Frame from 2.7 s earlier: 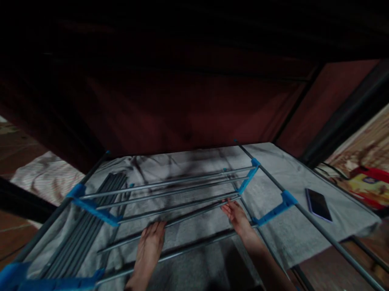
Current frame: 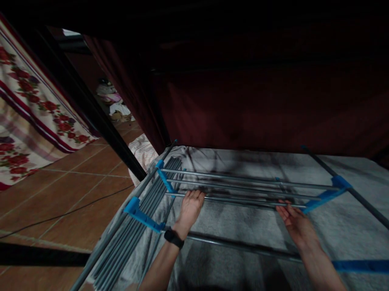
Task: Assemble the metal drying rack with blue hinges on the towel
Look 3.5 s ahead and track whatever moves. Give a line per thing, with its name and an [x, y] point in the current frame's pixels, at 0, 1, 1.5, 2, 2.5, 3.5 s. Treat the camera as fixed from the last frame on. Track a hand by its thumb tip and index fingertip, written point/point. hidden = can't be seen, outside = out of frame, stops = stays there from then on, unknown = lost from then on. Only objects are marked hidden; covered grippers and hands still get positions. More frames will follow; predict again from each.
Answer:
metal drying rack with blue hinges: [232, 202] [232, 202] [232, 202] [232, 202] [228, 199] [222, 197]
gray metal rod: [231, 200] [225, 197] [224, 195] [222, 196] [224, 193] [219, 192]
left hand: [199, 199]/[204, 200] [192, 196]/[198, 193] [190, 196]/[190, 188] [162, 190]/[160, 191] [158, 177]/[171, 180] [161, 177]/[169, 187]
right hand: [286, 204]/[290, 207] [252, 208]/[244, 198] [243, 201]/[235, 196] [247, 203]/[237, 197] [249, 202]/[239, 196] [183, 192]/[180, 186]

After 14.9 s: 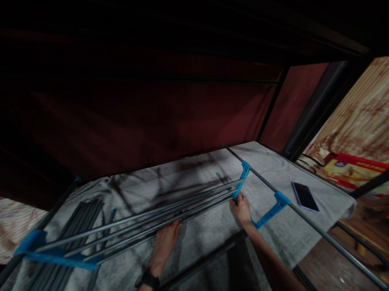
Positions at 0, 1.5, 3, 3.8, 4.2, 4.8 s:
gray metal rod: [171, 204] [171, 204] [170, 203] [170, 199] [170, 200] [161, 208]
left hand: [178, 226]/[183, 221] [177, 227]/[183, 222] [195, 197]/[201, 188] [195, 192]/[201, 185] [194, 194]/[201, 187] [193, 197]/[203, 187]
right hand: [234, 201]/[233, 197] [233, 201]/[230, 197] [236, 179]/[237, 171] [238, 173]/[237, 166] [237, 174]/[236, 168] [237, 174]/[236, 173]

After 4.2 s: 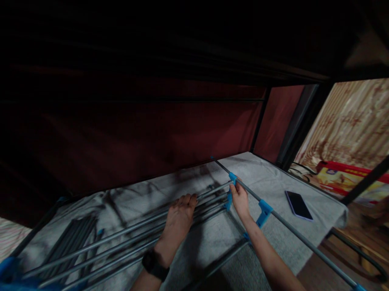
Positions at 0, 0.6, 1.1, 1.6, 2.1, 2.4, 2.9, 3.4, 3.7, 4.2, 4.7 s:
metal drying rack with blue hinges: [176, 230] [171, 235] [166, 242] [166, 242] [167, 238] [169, 237] [172, 235] stops
gray metal rod: [165, 213] [157, 220] [171, 214] [171, 209] [171, 211] [176, 209] [181, 207] stops
left hand: [190, 205]/[196, 198] [189, 208]/[198, 198] [152, 225]/[157, 221] [72, 279]/[67, 276] [30, 277]/[42, 267] [39, 270]/[52, 262] [56, 261]/[62, 253] [56, 261]/[64, 253] [57, 262]/[62, 253] [57, 262]/[66, 254] [57, 264]/[66, 258]
right hand: [230, 184]/[229, 179] [230, 184]/[229, 183] [212, 209]/[211, 204] [196, 201]/[202, 202] [197, 201]/[203, 202] [201, 201]/[207, 201] [207, 199]/[212, 202] [206, 199]/[211, 201] stops

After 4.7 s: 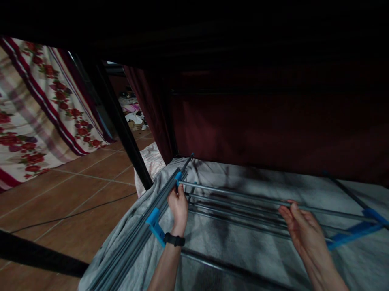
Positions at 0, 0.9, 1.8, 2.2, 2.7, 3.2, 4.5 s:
gray metal rod: [252, 197] [245, 193] [243, 190] [239, 191] [236, 192] stops
left hand: [181, 184]/[182, 184] [232, 195]/[244, 190] [229, 192]/[240, 189] [243, 195]/[247, 189] [269, 200]/[274, 197] stops
right hand: [292, 206]/[292, 210] [293, 198]/[283, 202] unknown

